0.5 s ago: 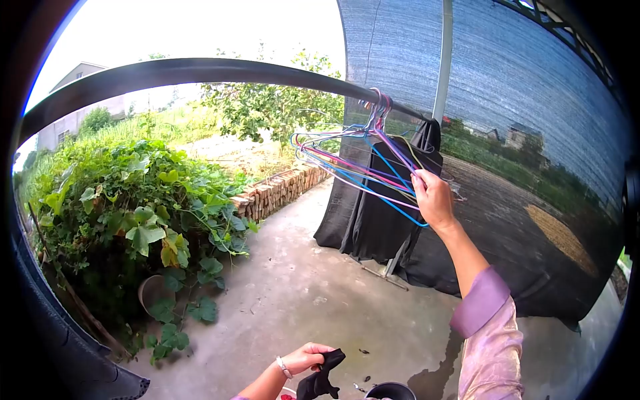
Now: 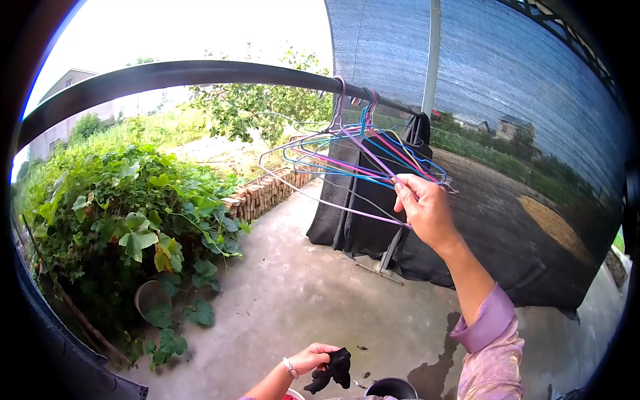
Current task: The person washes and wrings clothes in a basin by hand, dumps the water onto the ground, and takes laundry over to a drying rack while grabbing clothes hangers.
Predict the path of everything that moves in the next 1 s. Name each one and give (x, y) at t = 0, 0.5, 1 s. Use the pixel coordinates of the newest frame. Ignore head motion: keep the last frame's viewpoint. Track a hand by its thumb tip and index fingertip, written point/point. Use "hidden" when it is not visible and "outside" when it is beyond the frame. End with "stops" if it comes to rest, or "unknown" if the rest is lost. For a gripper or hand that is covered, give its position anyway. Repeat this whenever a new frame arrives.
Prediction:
purple clothes hanger: (340, 176) (350, 170) (353, 164)
gray wire hanger: (325, 170) (360, 185) (364, 197)
right hand: (401, 186)/(397, 190) (403, 174)/(395, 176) (383, 175)/(380, 175)

